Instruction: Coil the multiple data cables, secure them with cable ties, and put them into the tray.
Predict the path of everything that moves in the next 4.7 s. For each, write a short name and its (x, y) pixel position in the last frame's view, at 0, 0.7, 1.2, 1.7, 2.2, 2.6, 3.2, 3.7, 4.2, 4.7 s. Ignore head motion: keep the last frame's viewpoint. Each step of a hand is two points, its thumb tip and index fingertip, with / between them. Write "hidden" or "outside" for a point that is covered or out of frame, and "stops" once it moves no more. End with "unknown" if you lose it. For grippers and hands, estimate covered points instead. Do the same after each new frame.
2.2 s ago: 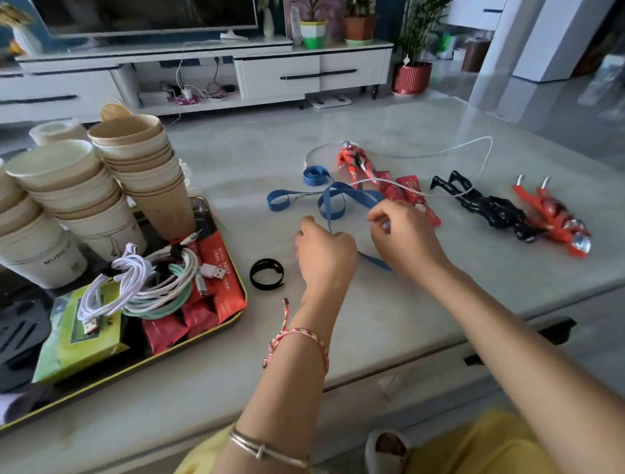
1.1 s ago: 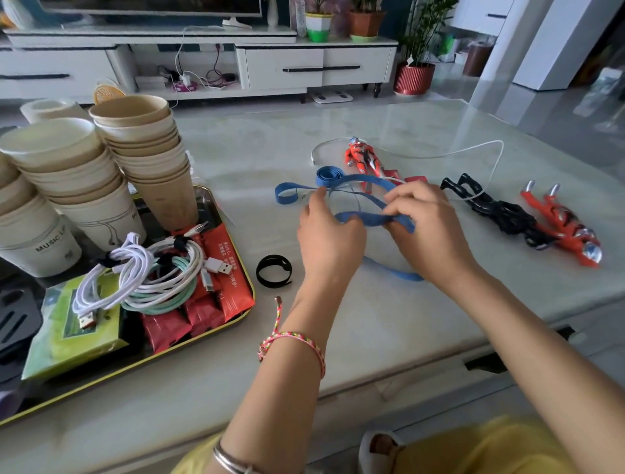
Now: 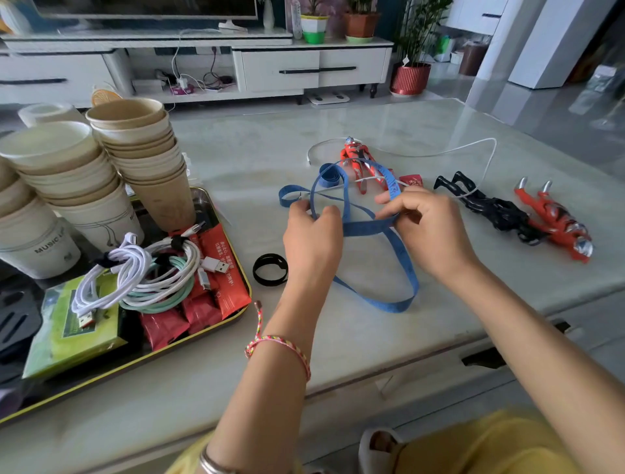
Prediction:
blue measuring tape: (363, 227) (376, 230) (362, 216) (336, 218) (348, 232) (354, 245) (342, 239) (356, 249) (363, 254) (359, 258)
left hand: (328, 207)/(325, 198) (333, 214)/(315, 212) (276, 216)/(273, 202) (306, 210)/(322, 215) (315, 228)/(326, 236) (336, 238)/(339, 240) (325, 234)/(330, 239) (335, 231)/(340, 245) (348, 251)/(359, 256) (334, 256)/(346, 254)
right hand: (406, 215)/(375, 209) (437, 202)/(421, 181) (285, 208)/(282, 199) (320, 234)/(318, 202) (324, 242)/(324, 227) (347, 240)/(330, 230) (343, 229)/(336, 236) (338, 242)/(338, 245) (346, 247)/(339, 250) (334, 262)/(335, 251)

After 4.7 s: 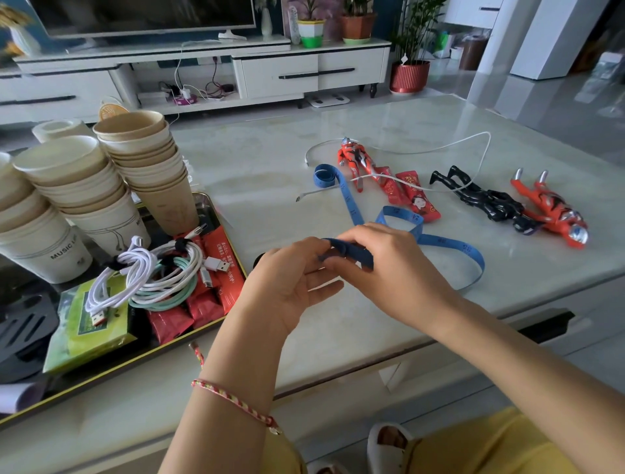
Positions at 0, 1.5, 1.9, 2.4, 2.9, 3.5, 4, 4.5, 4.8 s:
blue measuring tape: (352, 251) (342, 248) (335, 245) (336, 249) (331, 247) (333, 253) (340, 248) (337, 249) (344, 250)
left hand: (329, 250)/(341, 249) (323, 228)/(324, 241) (321, 235)/(321, 242) (320, 231)/(327, 243) (314, 233)/(318, 240) (317, 238)/(321, 239) (319, 247)/(327, 251) (322, 242)/(328, 250) (324, 254)/(329, 260)
right hand: (328, 256)/(329, 246) (318, 249)/(326, 254) (318, 249)/(322, 245) (317, 253)/(320, 253) (316, 253)/(339, 261) (324, 258)/(325, 258) (331, 251)/(341, 256) (329, 254)/(328, 256) (332, 256)/(333, 254)

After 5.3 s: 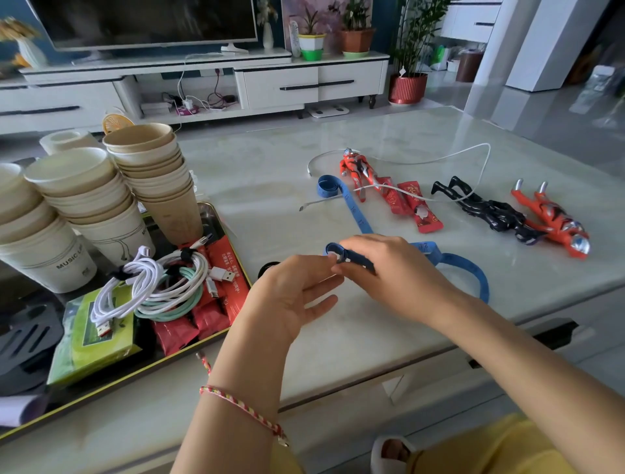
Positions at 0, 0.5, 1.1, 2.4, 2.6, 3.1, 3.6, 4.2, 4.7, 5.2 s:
left hand: (337, 259)/(337, 260) (337, 243)/(340, 251) (334, 258)/(339, 264) (330, 254)/(337, 254) (339, 258)/(343, 256) (332, 257)/(334, 256) (337, 248)/(339, 253) (337, 253)/(333, 257) (332, 250)/(335, 256) (332, 250)/(335, 259)
right hand: (334, 261)/(343, 261) (324, 262)/(332, 252) (338, 269)/(327, 250) (335, 266)/(322, 247) (331, 261)/(330, 249) (344, 255)/(352, 265) (336, 255)/(346, 263) (338, 253)/(358, 266) (339, 270)/(324, 260) (326, 268)/(332, 262)

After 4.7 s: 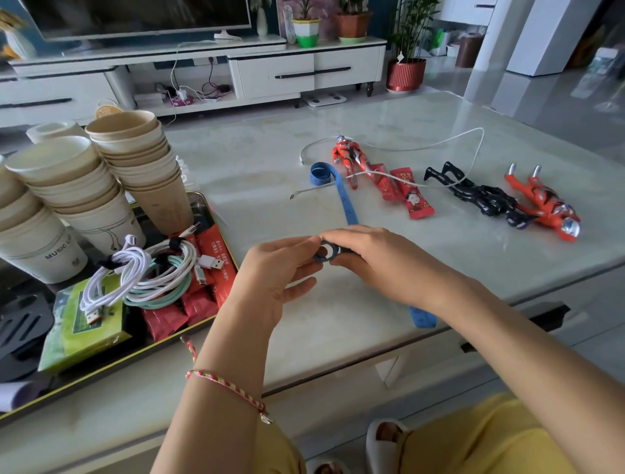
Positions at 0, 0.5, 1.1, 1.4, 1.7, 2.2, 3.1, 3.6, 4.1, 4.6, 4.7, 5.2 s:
blue measuring tape: (334, 251) (328, 240) (335, 246) (323, 236) (331, 250) (329, 250) (328, 251) (328, 243) (328, 254) (326, 241) (328, 241) (332, 251)
left hand: (320, 236)/(322, 242) (320, 237)/(323, 245) (317, 237)/(319, 247) (309, 236)/(308, 240) (315, 235)/(317, 245) (309, 232)/(309, 242) (317, 237)/(315, 243) (329, 237)/(326, 244) (321, 243)/(320, 249) (319, 228)/(318, 237) (319, 227)/(319, 233) (322, 251)/(325, 250)
right hand: (327, 256)/(313, 246) (313, 254)/(321, 248) (326, 256)/(314, 239) (305, 242)/(316, 240) (314, 245)/(309, 241) (312, 242)/(319, 223) (318, 243)/(311, 229) (315, 245)/(315, 232) (319, 259)/(306, 239) (307, 244)/(304, 229) (315, 245)/(305, 227) (324, 261)/(319, 245)

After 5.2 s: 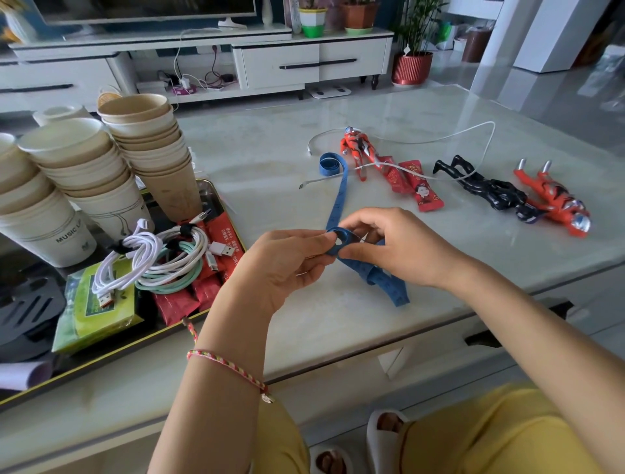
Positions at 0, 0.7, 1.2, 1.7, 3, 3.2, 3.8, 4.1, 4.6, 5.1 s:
blue measuring tape: (344, 240) (346, 241) (353, 233) (354, 245) (342, 218) (335, 214) (342, 222) (347, 215) (342, 223) (339, 248)
left hand: (334, 240)/(337, 239) (337, 233)/(336, 238) (340, 224)/(335, 234) (340, 242)/(340, 246) (331, 215)/(332, 216) (324, 213)/(327, 215) (324, 203)/(327, 204) (332, 195)/(345, 196) (329, 206)/(341, 222) (334, 229)/(329, 228)
right hand: (336, 250)/(331, 234) (334, 255)/(320, 242) (328, 242)/(328, 223) (337, 259)/(322, 236) (351, 230)/(344, 187) (328, 224)/(320, 208) (344, 199)/(323, 226) (341, 197)/(322, 219) (322, 232)/(337, 218) (331, 262)/(315, 236)

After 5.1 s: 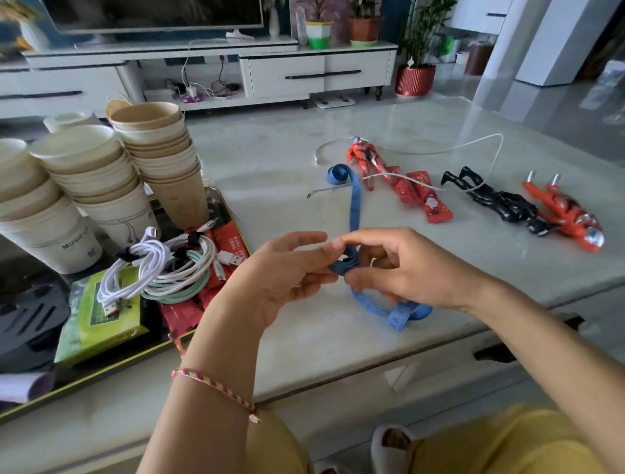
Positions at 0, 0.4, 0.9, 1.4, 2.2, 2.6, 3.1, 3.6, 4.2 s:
blue measuring tape: (350, 260) (360, 240) (350, 252) (357, 268) (357, 245) (354, 274) (351, 263) (355, 243) (362, 241)
left hand: (345, 241)/(339, 239) (356, 233)/(363, 248) (354, 236)/(359, 257) (360, 249)/(358, 279) (362, 237)/(365, 269) (351, 267)/(350, 295) (352, 256)/(352, 277) (351, 234)/(356, 258) (358, 231)/(364, 254)
right hand: (342, 274)/(326, 247) (342, 253)/(357, 243) (340, 266)/(349, 247) (354, 284)/(345, 260) (346, 258)/(356, 248) (352, 294)/(337, 269) (340, 287)/(333, 255) (335, 262)/(357, 248) (341, 260)/(359, 244)

